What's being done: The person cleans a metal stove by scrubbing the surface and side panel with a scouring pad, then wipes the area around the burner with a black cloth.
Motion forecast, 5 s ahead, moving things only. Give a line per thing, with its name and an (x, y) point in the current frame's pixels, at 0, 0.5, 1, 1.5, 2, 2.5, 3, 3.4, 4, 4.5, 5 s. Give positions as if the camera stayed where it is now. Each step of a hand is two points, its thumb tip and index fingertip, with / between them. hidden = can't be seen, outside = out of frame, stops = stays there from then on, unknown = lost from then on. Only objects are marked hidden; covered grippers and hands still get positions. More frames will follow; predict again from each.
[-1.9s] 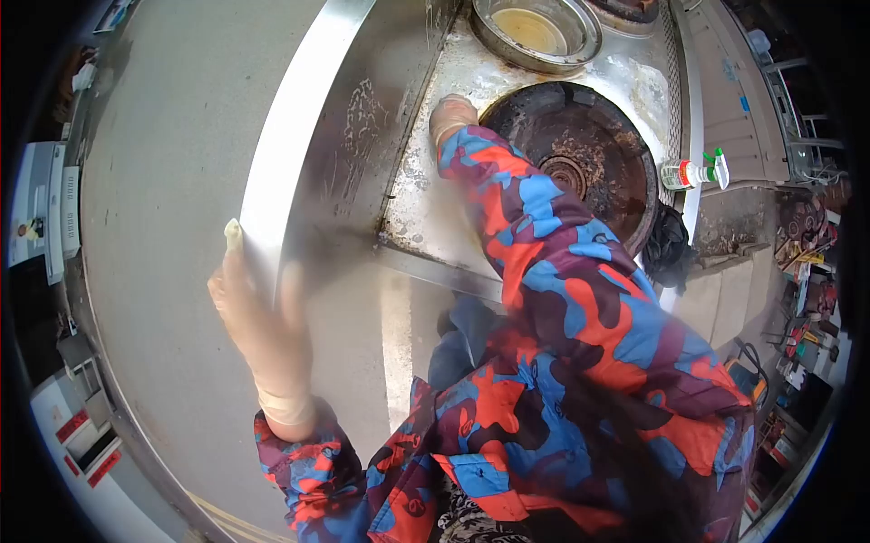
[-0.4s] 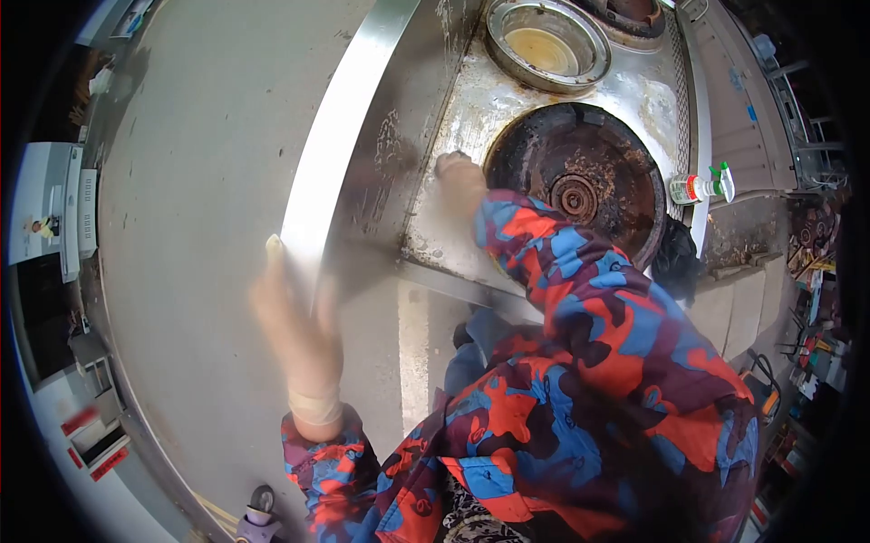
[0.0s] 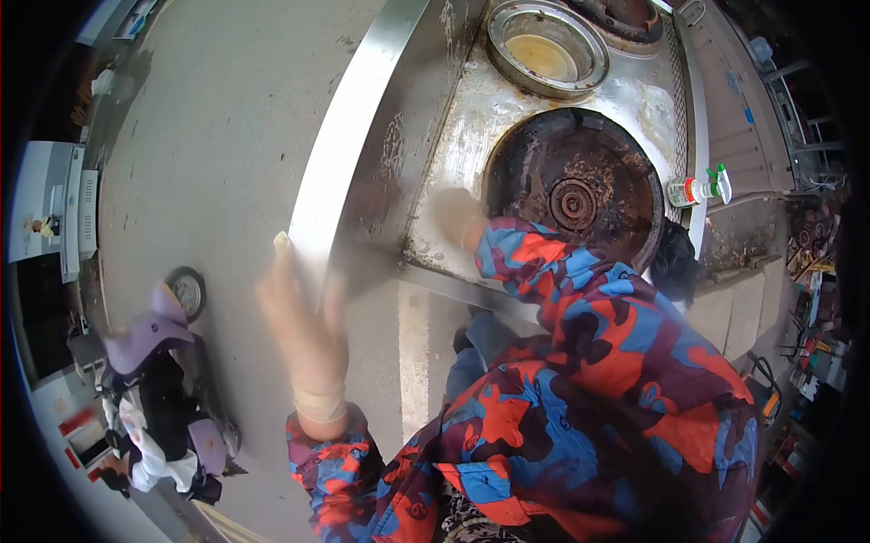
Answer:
dark steel wool scouring pad: (453, 157) (449, 154) (469, 128) (471, 125) (445, 160) (439, 232) (441, 238) (445, 223) (443, 216) (441, 223) (440, 226)
right hand: (446, 206)/(445, 202) (445, 172)/(442, 168) (444, 122)/(451, 126) (440, 123)/(447, 125) (430, 168)/(432, 162) (419, 256)/(408, 250) (427, 259)/(409, 236) (427, 247)/(411, 230) (435, 251)/(422, 254) (417, 253)/(397, 247) (425, 260)/(406, 255)

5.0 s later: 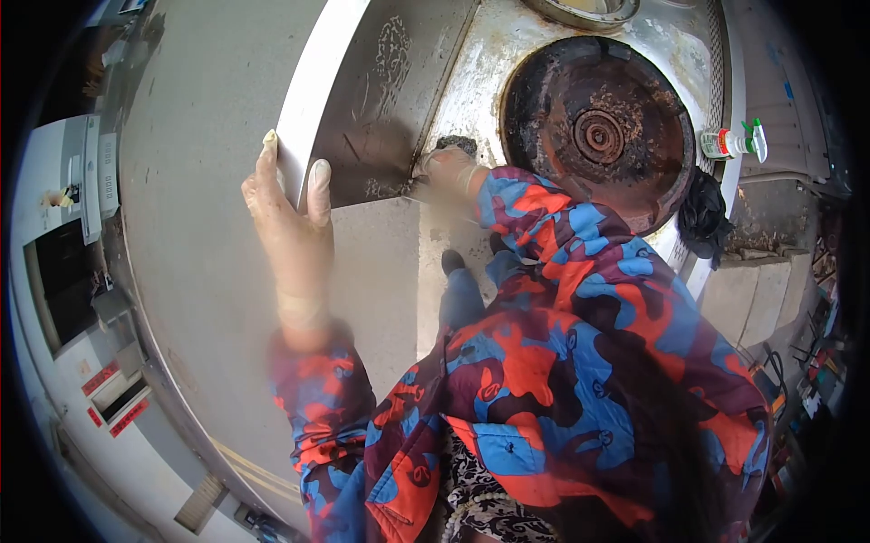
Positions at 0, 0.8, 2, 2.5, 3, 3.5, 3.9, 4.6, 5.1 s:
dark steel wool scouring pad: (455, 145) hidden (421, 167) (424, 174) (425, 175) (427, 176) (429, 177) (485, 118) (474, 122)
right hand: (437, 179)/(419, 174) (459, 195)/(468, 190) (433, 178)/(428, 176) (435, 184)/(438, 182) (442, 190)/(450, 184) (463, 189)/(465, 187) (440, 182)/(441, 177) (472, 126)/(470, 124) (465, 134)/(464, 125)

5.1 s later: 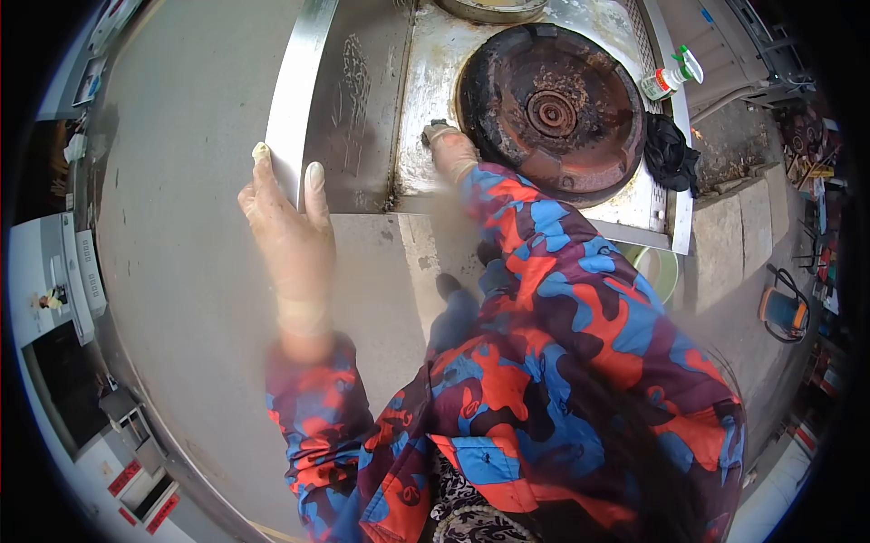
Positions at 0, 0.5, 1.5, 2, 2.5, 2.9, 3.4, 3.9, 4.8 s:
dark steel wool scouring pad: (435, 130) (455, 144) (425, 123) (430, 83) (451, 42) (448, 45) (455, 38) (430, 44) (439, 32)
left hand: (316, 170)/(265, 148) (313, 174)/(263, 149) (310, 179)/(266, 145) (313, 178)/(265, 147) (314, 176)/(263, 146) (317, 175)/(263, 148) (315, 175)/(259, 151) (314, 174)/(256, 156) (312, 196)/(249, 176)
right hand: (430, 143)/(427, 136) (442, 160)/(436, 137) (414, 142)/(432, 109) (419, 95)/(444, 70) (446, 42)/(473, 34) (442, 49)/(466, 41) (456, 36)/(462, 34) (427, 45)/(428, 38) outside/(422, 2)

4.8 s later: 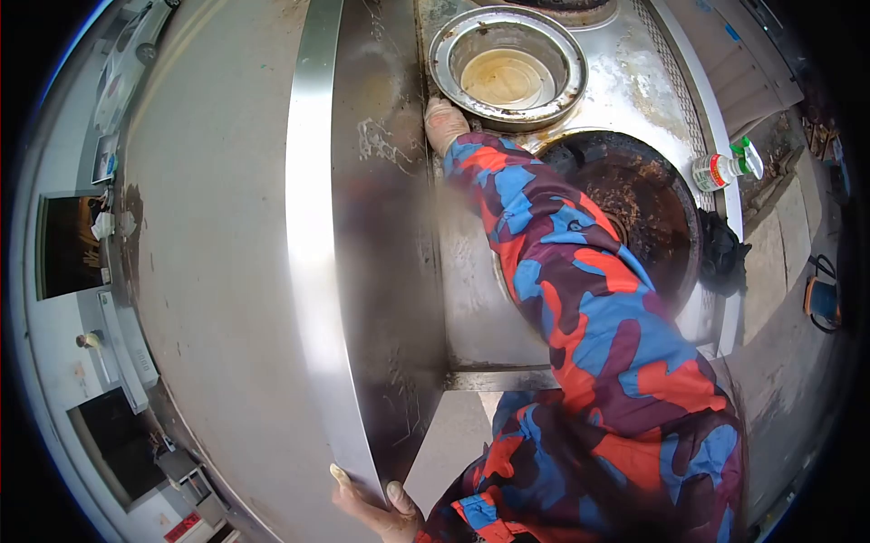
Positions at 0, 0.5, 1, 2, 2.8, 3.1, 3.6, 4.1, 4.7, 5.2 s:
dark steel wool scouring pad: (462, 153) (465, 141) (482, 187) (442, 113) (476, 148) (484, 171) (440, 101) (438, 107) (442, 114) (443, 114)
right hand: (430, 111)/(432, 109) (448, 150)/(446, 147) (450, 201)/(444, 193) (436, 127)/(437, 128) (436, 142)/(436, 131) (463, 193)/(465, 175) (435, 120)/(436, 119) (430, 126)/(434, 122) (443, 149)/(430, 123) (445, 142)/(427, 122)

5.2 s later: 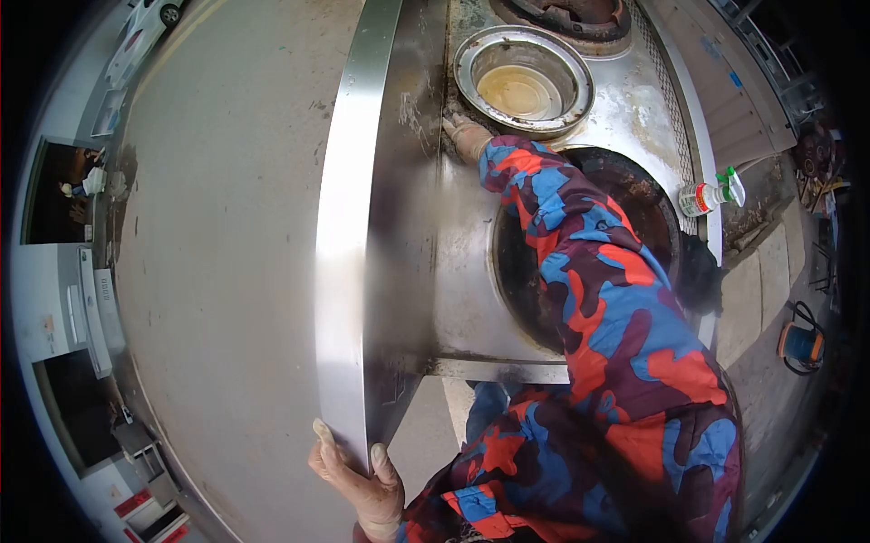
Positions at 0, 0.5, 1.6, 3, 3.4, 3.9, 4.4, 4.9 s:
dark steel wool scouring pad: (458, 114) (463, 121) (474, 140) (534, 347) (462, 350) (497, 346) (506, 350) (485, 320)
left hand: (381, 448)/(323, 436) (376, 444)/(320, 431) (383, 445)/(318, 425) (436, 484)/(421, 485) (469, 424)/(464, 409) (503, 424)/(491, 406) (545, 364)/(520, 343) (518, 333)/(510, 317)
right hand: (456, 140)/(442, 119) (456, 155)/(447, 122) (462, 163)/(453, 135) (537, 370)/(512, 348) (478, 354)/(470, 337) (517, 352)/(512, 341) (603, 384)/(597, 373) (621, 362)/(617, 355)

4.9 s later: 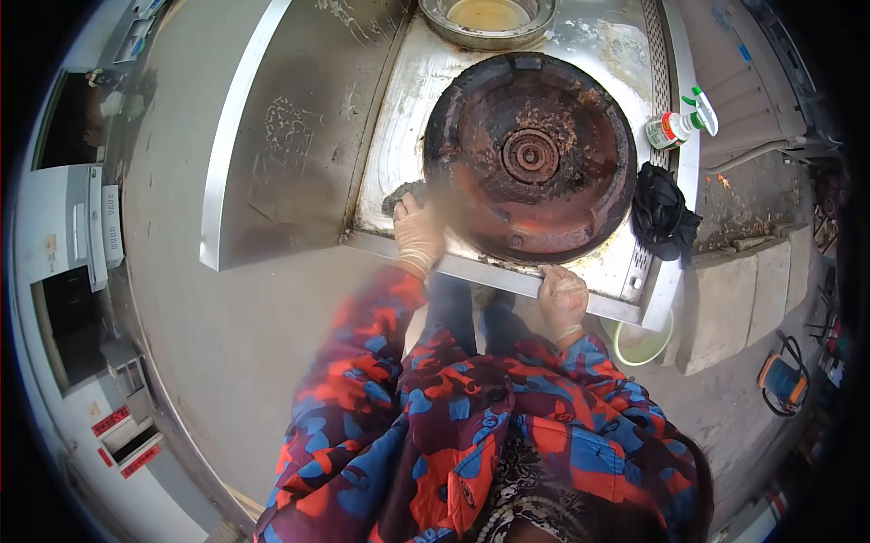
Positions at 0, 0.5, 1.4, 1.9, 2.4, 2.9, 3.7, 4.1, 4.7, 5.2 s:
dark steel wool scouring pad: (404, 198) (419, 74) (413, 83) (407, 102) (405, 93) (417, 43) (443, 54) (422, 41) (474, 55) (481, 56)
left hand: (436, 220)/(430, 201) (432, 95)/(435, 87) (427, 98)/(423, 91) (421, 115)/(416, 111) (420, 100)/(412, 100) (424, 52)/(419, 54) (453, 68)/(454, 64) (432, 49)/(428, 46) (482, 62)/(477, 53) (488, 55)/(474, 53)

